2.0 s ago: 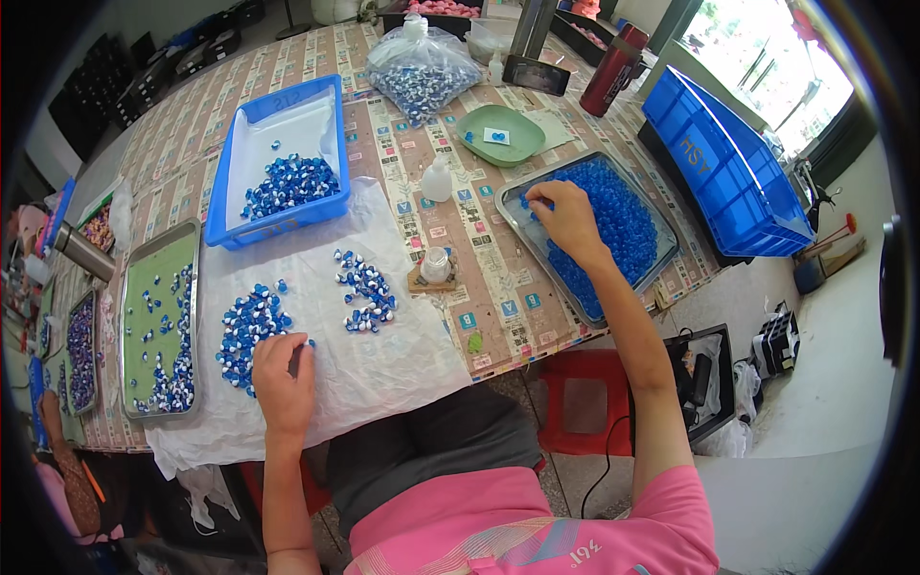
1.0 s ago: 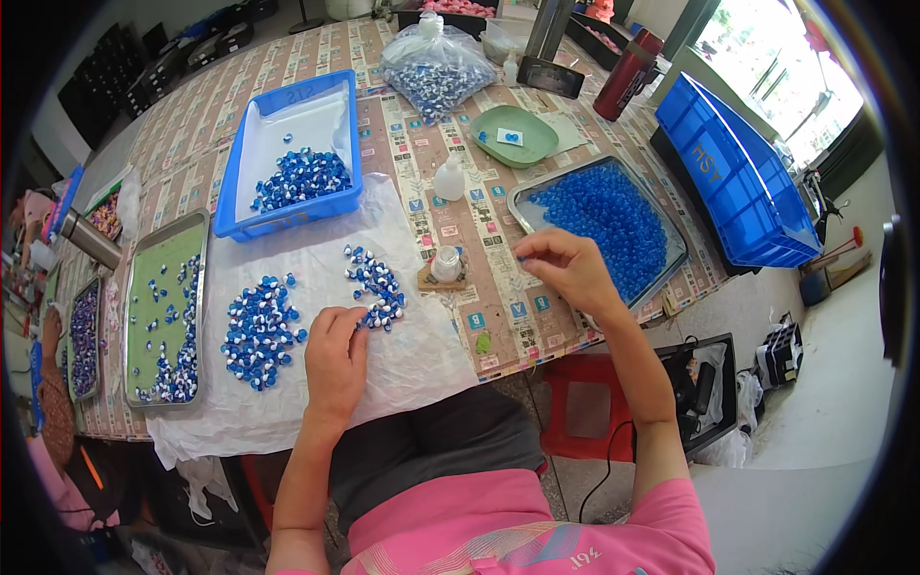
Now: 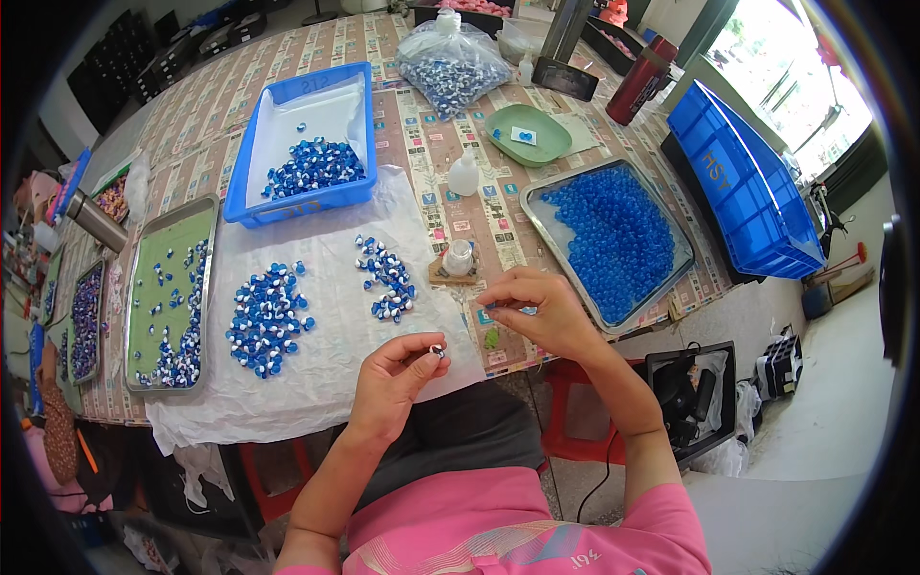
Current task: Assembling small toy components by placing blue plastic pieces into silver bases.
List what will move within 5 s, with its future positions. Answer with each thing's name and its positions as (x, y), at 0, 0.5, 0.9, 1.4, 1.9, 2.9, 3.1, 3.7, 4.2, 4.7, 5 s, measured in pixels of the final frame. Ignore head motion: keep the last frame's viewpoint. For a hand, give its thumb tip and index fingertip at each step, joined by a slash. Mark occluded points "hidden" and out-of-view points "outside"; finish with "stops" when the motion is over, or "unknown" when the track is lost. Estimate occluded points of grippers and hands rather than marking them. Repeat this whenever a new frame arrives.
translucent blue plastic piece: (484, 308) (486, 310) (475, 316) (457, 262) (435, 248) (425, 348) (430, 349) (336, 331) hidden hidden hidden
silver and blue base: (437, 351) (439, 348) (433, 346) (421, 345) (422, 346) (423, 348) (427, 350) (331, 331) hidden hidden hidden
translucent blue plastic piece: hidden hidden hidden hidden hidden hidden hidden hidden hidden (555, 210) (536, 255)
left hand: (433, 359)/(436, 339) (432, 354)/(436, 336) (424, 350)/(432, 332) (409, 351)/(419, 334) unknown
right hand: (492, 318)/(484, 302) (489, 322)/(481, 305) (484, 322)/(477, 306) (469, 269)/(463, 257) (447, 252)/(440, 241) (441, 351)/(434, 342) (445, 354)/(440, 348) (556, 213)/(553, 200) (550, 206)/(553, 200) (556, 216)/(557, 203) (541, 264)/(539, 249)

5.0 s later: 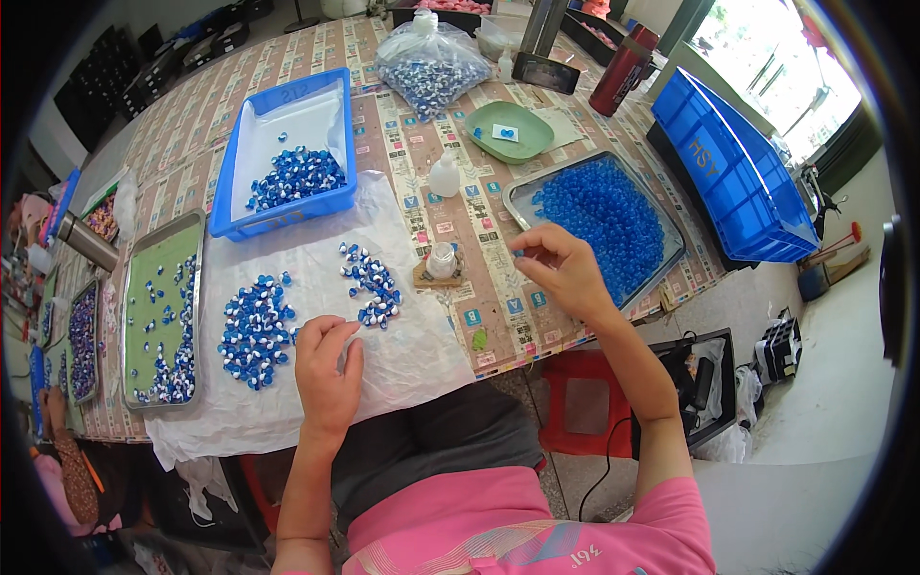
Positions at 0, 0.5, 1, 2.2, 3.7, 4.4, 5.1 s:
translucent blue plastic piece: (515, 254) (485, 297) (464, 259) (436, 342) (308, 334) stops
silver and blue base: hidden hidden (366, 321) (430, 348) (304, 332) stops
translucent blue plastic piece: hidden hidden hidden hidden hidden (524, 209) (486, 293)
silver and blue base: hidden hidden hidden hidden hidden (344, 306) (391, 362)
left hand: (354, 347)/(353, 329) (345, 339)/(343, 321) (346, 339)/(348, 324) (406, 355)/(416, 338) (302, 338)/(300, 327) (344, 313)/(345, 301) (383, 365)/(386, 351)
right hand: (521, 263)/(518, 249) (482, 307)/(478, 292) (460, 269)/(455, 257) (442, 352)/(436, 343) (535, 201)/(534, 193) (530, 218)/(524, 196) (489, 307)/(483, 284)

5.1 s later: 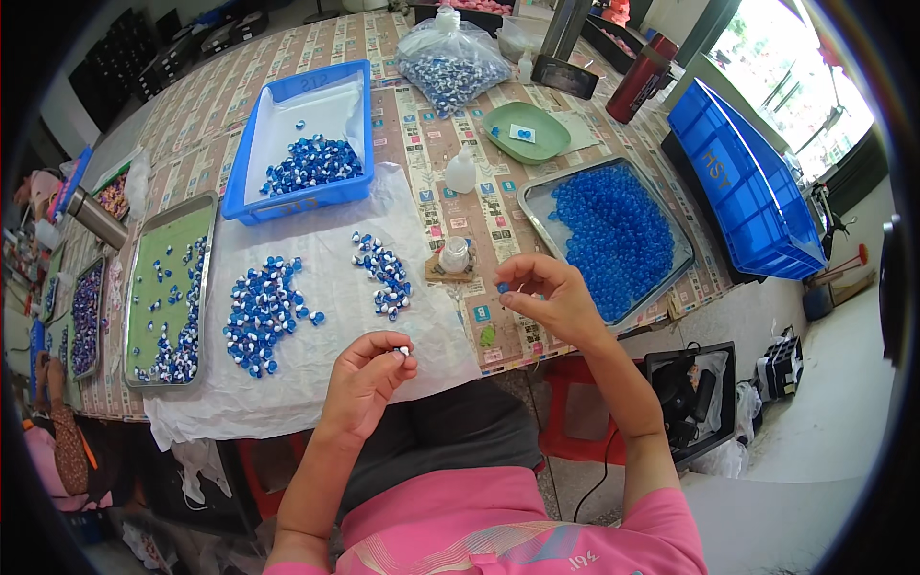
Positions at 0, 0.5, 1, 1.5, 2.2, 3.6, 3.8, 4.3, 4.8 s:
translucent blue plastic piece: (503, 287) (490, 300) (468, 273) (437, 244) (424, 346) (445, 356) (456, 356) (452, 356) (447, 367)
silver and blue base: (404, 351) (413, 359) (410, 354) (402, 353) (420, 350) (440, 358) (450, 357) (444, 357) (442, 363)
left hand: (396, 354)/(400, 340) (404, 360)/(411, 341) (398, 358)/(411, 343) (389, 356)/(402, 341) (406, 353)/(417, 336) (425, 356)/(434, 349) (435, 356)/(444, 349) (426, 348)/(444, 353) (428, 364)/(438, 353)
right hand: (505, 302)/(501, 279) (495, 311)/(489, 292) (475, 281)/(469, 269) (445, 249)/(442, 236) (443, 351)/(437, 343) (458, 360)/(452, 348) (468, 360)/(462, 350) (465, 363)/(457, 349) (460, 371)/(454, 356)

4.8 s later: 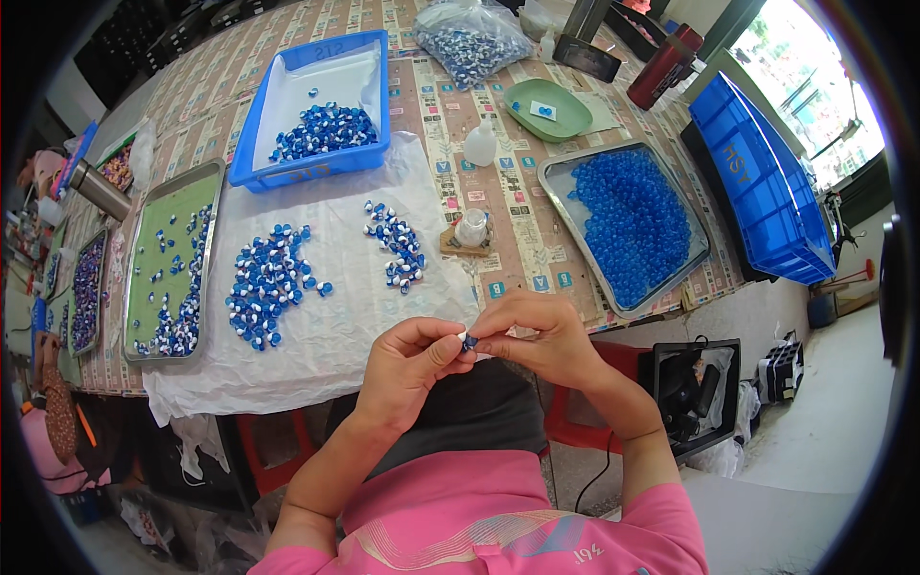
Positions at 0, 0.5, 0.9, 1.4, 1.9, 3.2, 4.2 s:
translucent blue plastic piece: (470, 344) (478, 352) (425, 319) (322, 285) hidden hidden hidden
silver and blue base: (464, 339) (473, 349) (421, 319) (318, 286) hidden hidden hidden
translucent blue plastic piece: hidden hidden hidden hidden (542, 242) (468, 211) (451, 318)
left hand: (449, 339)/(460, 328) (466, 358)/(469, 341) (418, 331)/(419, 316) (322, 289)/(324, 273) (356, 232)/(362, 217) (424, 336)/(433, 316) (437, 324)/(446, 302)
right hand: (484, 349)/(478, 332) (491, 360)/(490, 348) (566, 249)/(561, 233) (586, 200)/(580, 187) (547, 251)/(546, 235) (477, 217)/(471, 203) (466, 324)/(456, 306)

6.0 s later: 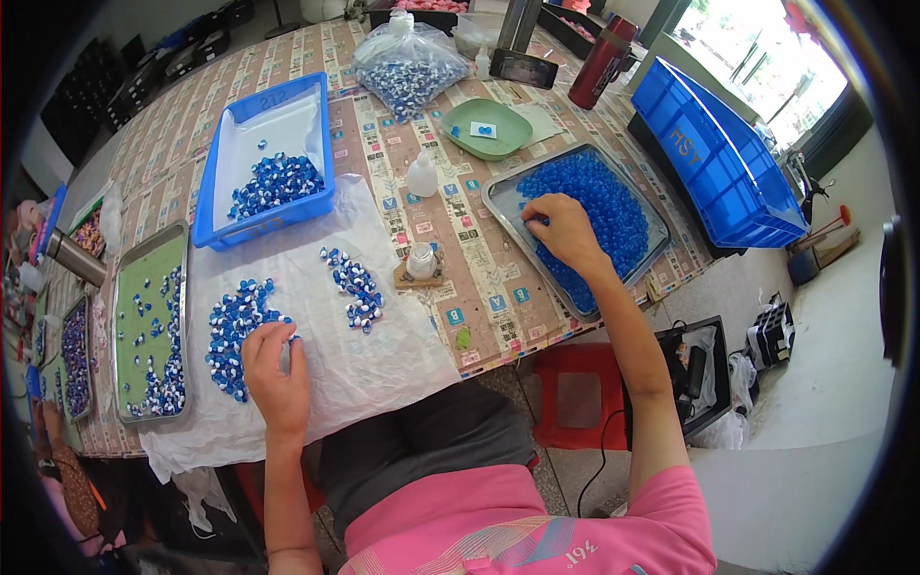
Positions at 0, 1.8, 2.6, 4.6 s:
translucent blue plastic piece: hidden (429, 279) (392, 258) hidden
silver and blue base: hidden (335, 328) (362, 358) hidden
left hand: (293, 346)/(290, 331) (332, 338)/(332, 324) (350, 363)/(359, 344) (307, 281)/(312, 267)
right hand: (534, 224)/(530, 216) (439, 284)/(431, 272) (402, 263)/(395, 251) (559, 242)/(554, 231)

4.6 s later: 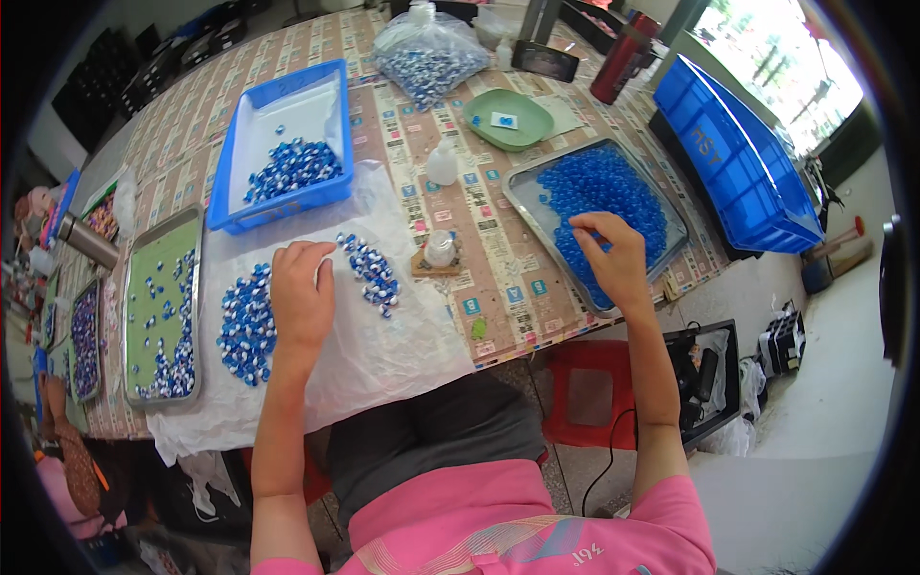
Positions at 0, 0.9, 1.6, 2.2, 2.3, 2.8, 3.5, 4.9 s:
translucent blue plastic piece: hidden (559, 208) (478, 291) (462, 284) (459, 273) (414, 245) (406, 333) (390, 348)
silver and blue base: hidden (398, 313) (423, 351) (416, 349) (413, 347) (398, 352) (407, 342) (386, 351)
left hand: (324, 264)/(330, 250) (391, 312)/(391, 306) (413, 355)/(421, 340) (404, 352)/(412, 337) (401, 351)/(410, 337) (384, 355)/(394, 341) (391, 348)/(402, 332) (372, 356)/(377, 340)
right hand: (581, 233)/(576, 222) (562, 219)/(559, 207) (482, 298)/(476, 281) (468, 292)/(461, 277) (466, 284)/(458, 269) (423, 248)/(418, 236) (424, 338)/(417, 329) (444, 253)/(441, 226)

